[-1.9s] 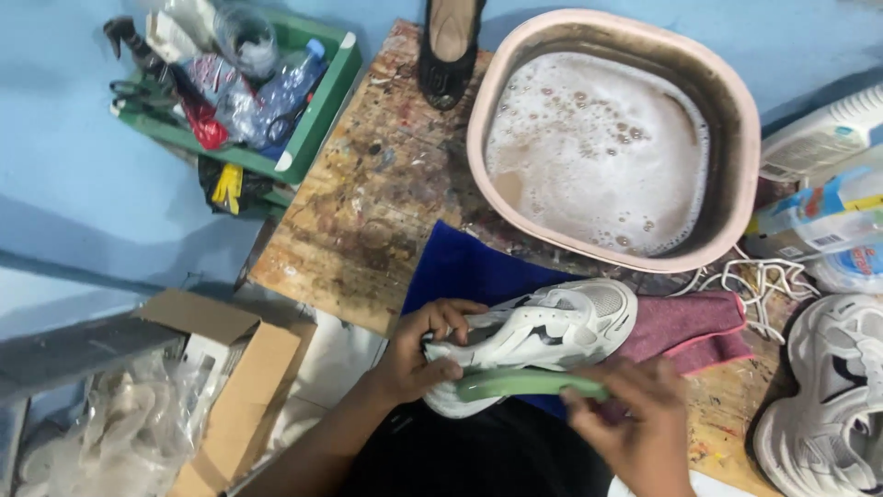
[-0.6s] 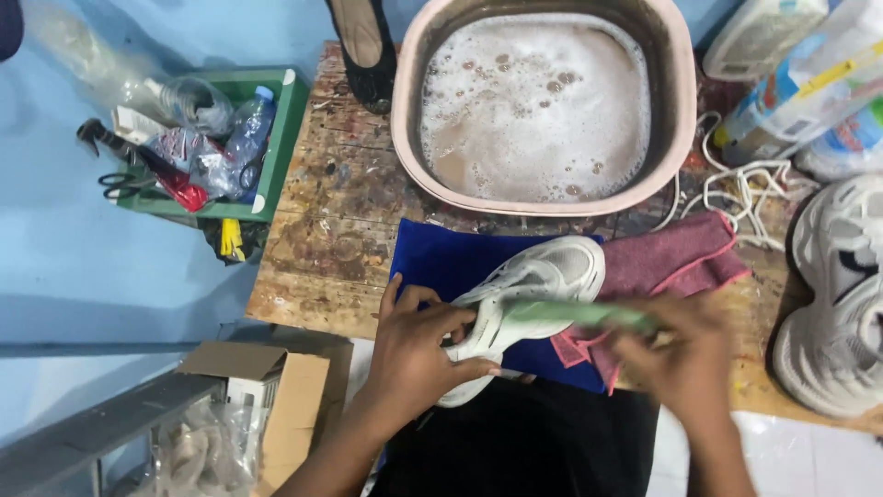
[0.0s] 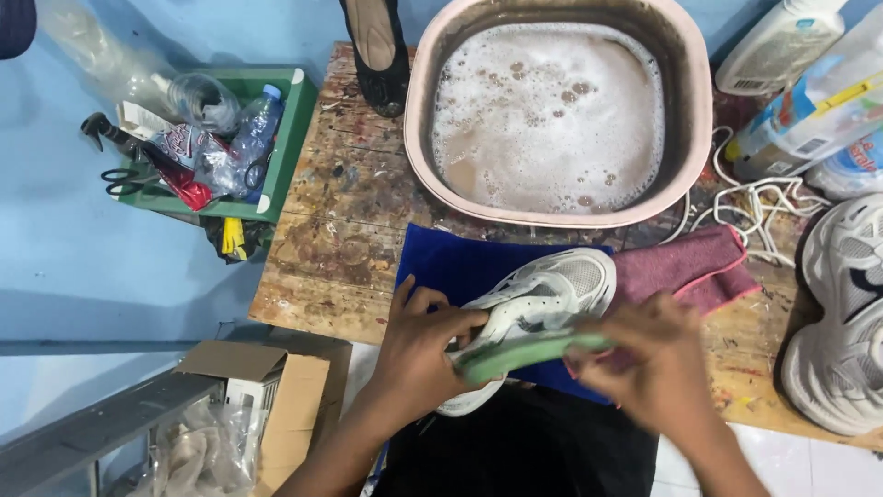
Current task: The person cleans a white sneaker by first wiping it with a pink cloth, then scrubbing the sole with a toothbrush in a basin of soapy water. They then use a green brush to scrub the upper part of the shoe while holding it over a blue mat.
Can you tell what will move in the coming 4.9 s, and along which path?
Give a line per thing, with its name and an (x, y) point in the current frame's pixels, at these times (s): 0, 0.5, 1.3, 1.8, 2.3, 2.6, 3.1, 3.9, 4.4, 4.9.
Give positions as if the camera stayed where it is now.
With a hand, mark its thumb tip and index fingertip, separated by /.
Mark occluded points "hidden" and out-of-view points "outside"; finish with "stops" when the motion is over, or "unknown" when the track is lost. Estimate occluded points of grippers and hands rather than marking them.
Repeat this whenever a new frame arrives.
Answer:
white sneaker: (531, 313) (528, 310) (522, 320) (516, 320) (515, 321) (513, 317) (523, 322) (532, 321) stops
green scrub brush: (541, 351) (531, 342) (519, 363) (543, 351) (570, 346) (539, 349) (620, 342) (625, 348) (629, 343) (635, 339)
left hand: (501, 373)/(486, 328) (494, 381)/(489, 318) (474, 392)/(482, 317) (476, 386)/(474, 316) (475, 393)/(474, 313) (476, 390)/(474, 308) (483, 393)/(476, 326) (500, 381)/(490, 318) (505, 353)/(493, 345) (503, 357)/(488, 351)
right hand: (576, 346)/(579, 332) (570, 338)/(574, 317) (568, 359)/(562, 342) (569, 361)/(572, 343) (576, 368)/(576, 351) (569, 360)/(566, 348) (612, 369)/(621, 346) (623, 380)/(638, 360) (639, 371)/(648, 355) (632, 375)/(642, 351)

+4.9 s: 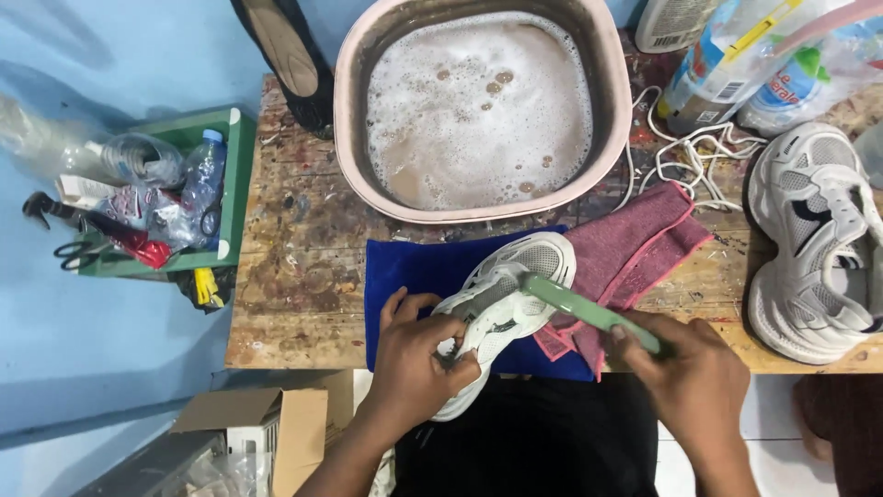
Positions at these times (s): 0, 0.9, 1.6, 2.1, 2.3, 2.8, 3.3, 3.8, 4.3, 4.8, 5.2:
white sneaker: (498, 316) (482, 318) (468, 314) (462, 308) (463, 305) (471, 310) (479, 317) (488, 321) (493, 322) (481, 324) (465, 312)
green scrub brush: (597, 313) (574, 328) (575, 299) (545, 306) (540, 316) (591, 270) (593, 278) (614, 283) (602, 276) (586, 300) (587, 280)
left hand: (469, 356)/(453, 353) (446, 335)/(437, 331) (432, 326)/(427, 318) (423, 316)/(418, 309) (423, 315)/(417, 301) (446, 330)/(443, 311) (462, 347)/(447, 341) (471, 357)/(456, 351) (472, 358)/(456, 352) (457, 349)/(440, 340) (439, 329)/(416, 319)
right hand: (600, 350)/(607, 324) (596, 342)/(597, 321) (606, 322)/(612, 293) (570, 320)/(573, 295) (577, 317)/(570, 299) (609, 291)/(605, 277) (615, 311)/(621, 287) (630, 310)/(636, 283) (618, 294)/(618, 274) (609, 313)/(610, 297) (608, 299)/(608, 280)

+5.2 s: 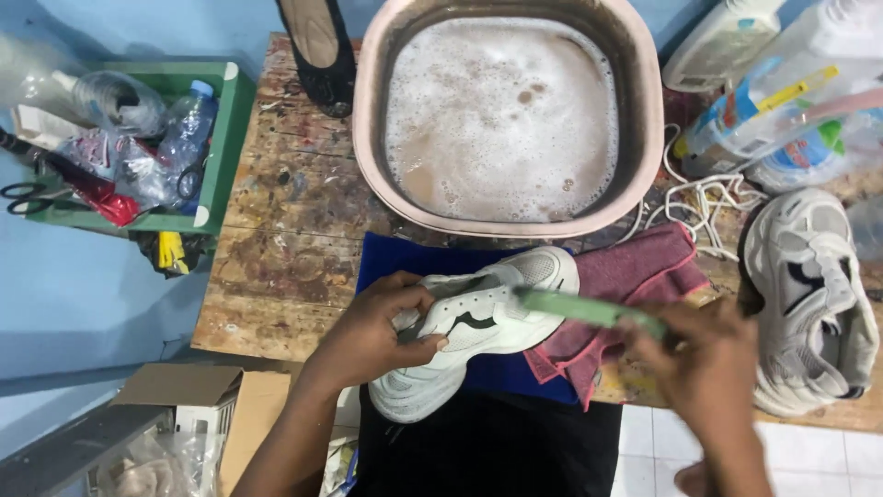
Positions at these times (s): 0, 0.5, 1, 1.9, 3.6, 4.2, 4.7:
green scrub brush: (596, 311) (578, 314) outside (870, 105) outside (629, 296) (623, 299)
left hand: (442, 341)/(420, 328) (434, 332)/(427, 318) (440, 335)/(429, 317) (436, 336)/(428, 318) (436, 332)/(426, 316) (444, 349)/(456, 310) (441, 345)/(464, 317)
right hand: (615, 332)/(617, 313) (597, 333)/(603, 322) outside (851, 121)/(871, 115) (859, 239)/(859, 247) (648, 312)/(652, 303) (626, 316)/(640, 309)

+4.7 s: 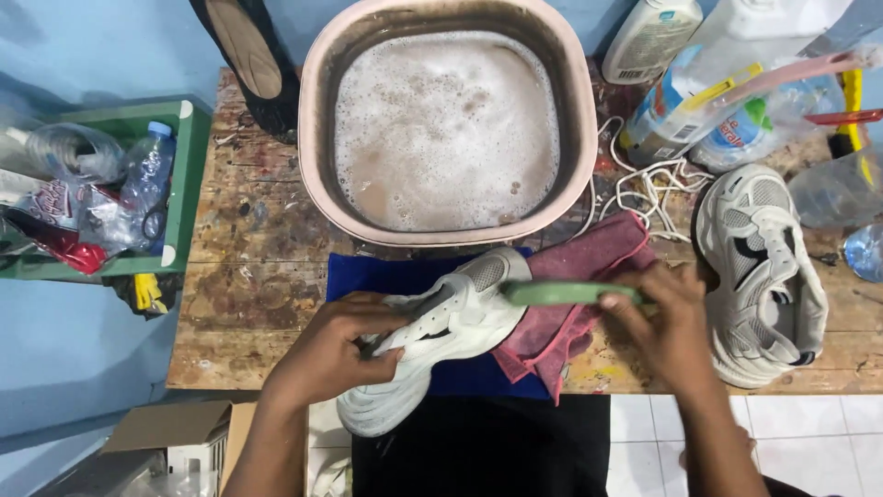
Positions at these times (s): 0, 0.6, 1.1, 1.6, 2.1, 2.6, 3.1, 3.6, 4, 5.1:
green scrub brush: (578, 293) (543, 316) (561, 289) (568, 281) (543, 282) (518, 291) (543, 280) (513, 283) (526, 265) (491, 282)
left hand: (399, 355)/(419, 325) (395, 383)/(412, 361) (396, 378)/(415, 358) (395, 378)/(414, 367) (394, 382)/(414, 369) (392, 382)/(414, 369) (390, 382)/(408, 376) (387, 379)/(404, 379) (400, 388)/(410, 382) (424, 365)/(429, 348)
right hand: (582, 309)/(595, 301) (575, 317)/(580, 310) (575, 301)/(580, 291) (587, 300)/(585, 290) (557, 295)/(557, 281) (542, 298)/(547, 275) (561, 290)/(566, 265) (539, 283)/(548, 266) (548, 267)/(548, 262) (528, 284)/(535, 271)

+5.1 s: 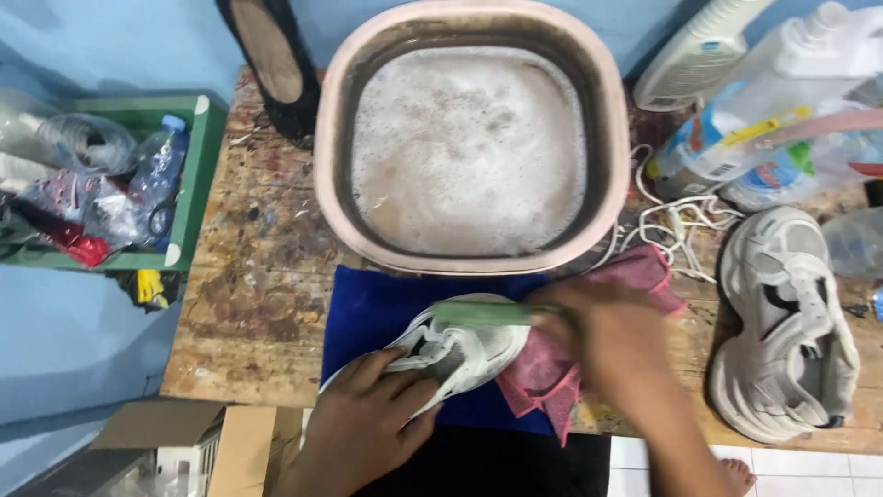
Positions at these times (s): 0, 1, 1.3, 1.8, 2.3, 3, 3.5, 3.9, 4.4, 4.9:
white sneaker: (435, 359) (435, 363) (438, 369) (442, 369) (440, 367) (430, 367) (419, 369) (410, 374) (399, 381) (399, 390)
green scrub brush: (504, 315) (558, 327) (560, 347) (558, 359) (543, 314) (568, 336) (503, 376) (570, 334) (482, 369) (527, 349)
left hand: (429, 402)/(436, 385) (424, 388)/(422, 391) (422, 392)/(412, 401) (418, 396)/(417, 399) (419, 397)/(422, 383) (406, 364)/(406, 357) (403, 366)/(409, 343) (396, 370)/(404, 344) (390, 378)/(403, 356) (392, 399)/(409, 381)
right hand: (543, 322)/(550, 306) (592, 331)/(592, 322) (597, 363)/(595, 348) (595, 379)/(597, 371) (578, 337)/(581, 342) (601, 364)/(602, 353) (566, 372)/(559, 354) (601, 348)/(596, 327) (531, 373)/(525, 347) (549, 359)/(544, 338)

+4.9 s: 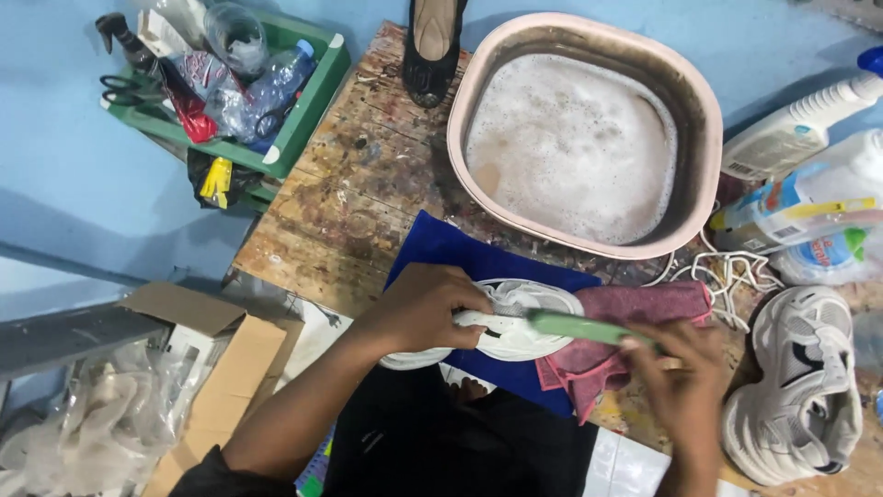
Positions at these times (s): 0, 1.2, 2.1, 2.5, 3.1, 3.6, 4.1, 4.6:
white sneaker: (480, 323) (478, 321) (461, 318) (448, 315) (449, 310) (454, 310) (465, 319) (464, 318)
green scrub brush: (593, 330) (603, 343) (595, 319) (557, 332) (641, 330) (618, 321) (597, 350) (644, 349)
left hand: (473, 328)/(490, 319) (480, 361)/(483, 344) (477, 348)/(481, 351) (468, 351)/(466, 357) (470, 346)/(473, 348) (478, 340)/(480, 346) (484, 351)/(475, 353) (471, 369)/(461, 341)
right hand: (612, 343)/(613, 324) (628, 350)/(629, 334) (619, 331)/(618, 317) (589, 336)/(590, 324) (660, 333)/(670, 334) (650, 330)/(659, 333) (624, 365)/(623, 362) (675, 366)/(676, 362)

